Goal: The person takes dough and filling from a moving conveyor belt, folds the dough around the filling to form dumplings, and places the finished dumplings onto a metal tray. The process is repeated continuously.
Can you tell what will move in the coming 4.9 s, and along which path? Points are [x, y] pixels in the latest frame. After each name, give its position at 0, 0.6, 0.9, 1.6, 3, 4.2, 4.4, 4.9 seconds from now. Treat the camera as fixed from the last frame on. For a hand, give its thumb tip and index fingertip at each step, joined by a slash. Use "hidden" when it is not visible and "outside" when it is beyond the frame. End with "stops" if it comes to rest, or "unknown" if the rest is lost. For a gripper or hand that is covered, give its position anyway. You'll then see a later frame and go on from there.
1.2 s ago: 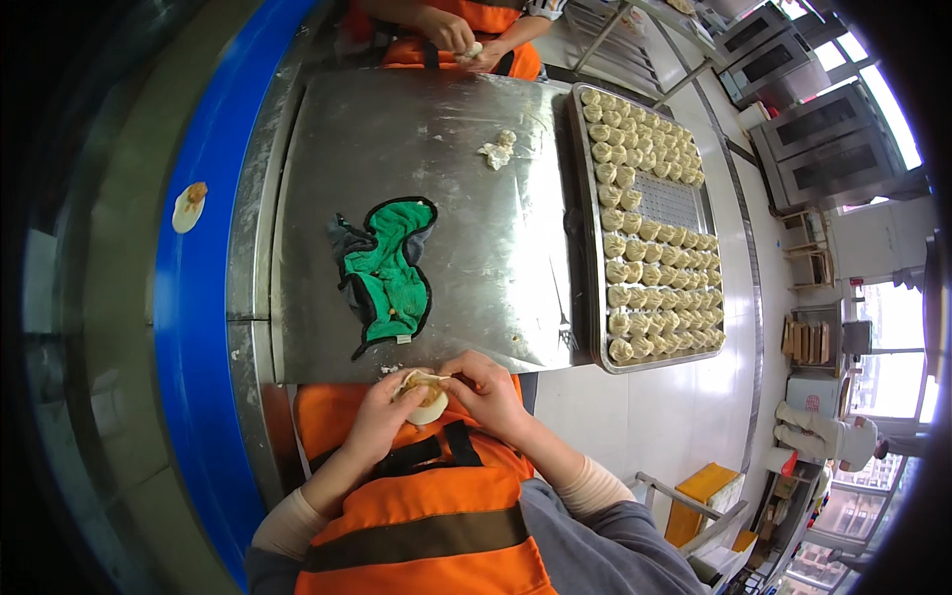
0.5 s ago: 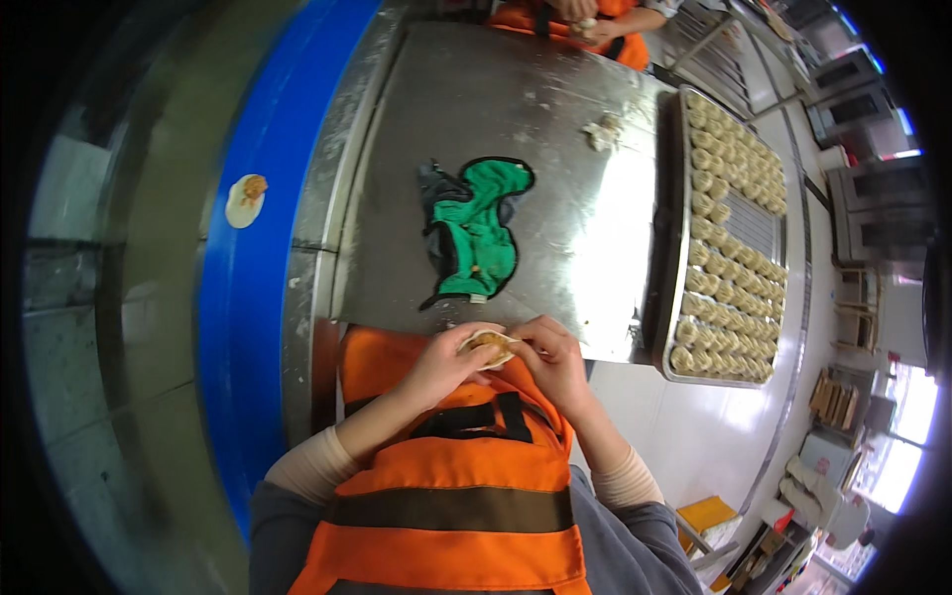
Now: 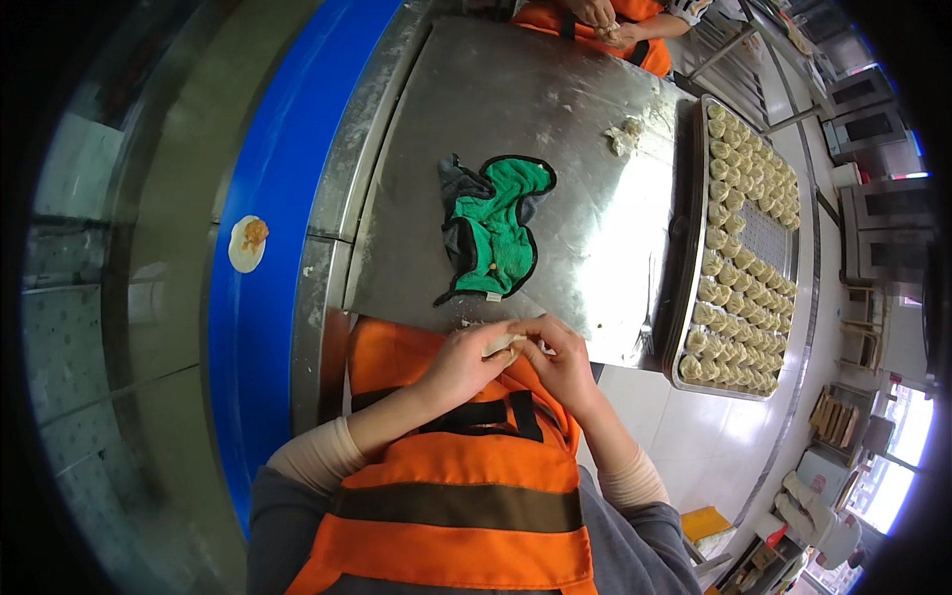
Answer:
pleated dumpling: [501, 347] [497, 350] [493, 350] [498, 349] [494, 341] [501, 350] [500, 345] [726, 279]
left hand: [509, 346]/[516, 326] [502, 347]/[516, 326] [498, 353]/[514, 333] [496, 347]/[513, 326] [498, 315]/[505, 330] [507, 307]/[516, 337] [486, 294]/[520, 316] [504, 297]/[539, 305]
right hand: [517, 346]/[521, 333] [518, 350]/[521, 338] [518, 353]/[518, 344] [516, 350]/[516, 340] [515, 353]/[515, 346] [515, 363]/[510, 349] [514, 366]/[516, 324] [659, 284]/[672, 259]

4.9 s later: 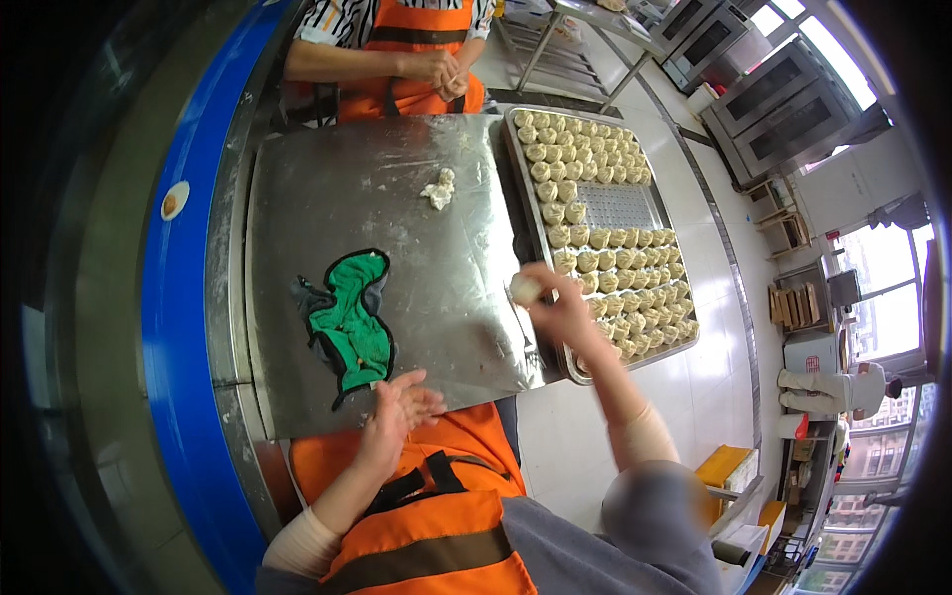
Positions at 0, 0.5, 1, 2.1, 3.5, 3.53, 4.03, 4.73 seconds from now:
pleated dumpling: [525, 289] [596, 213] [583, 221] stops
round dough wrapper with filling: [176, 201] [176, 201] [176, 201] [241, 407] [360, 446] stops
left hand: [378, 382]/[419, 374] [297, 412]/[334, 405] [182, 345]/[185, 336] [248, 401]/[259, 385] [382, 432]/[394, 419] [382, 431]/[393, 417] [394, 438]/[392, 414] [396, 434]/[401, 428]
right hand: [516, 307]/[518, 278] [591, 222]/[594, 210] [620, 216]/[624, 188] [420, 362]/[404, 342] [408, 423]/[408, 417] [409, 425]/[408, 418] [400, 433]/[398, 424] [408, 436]/[404, 425]

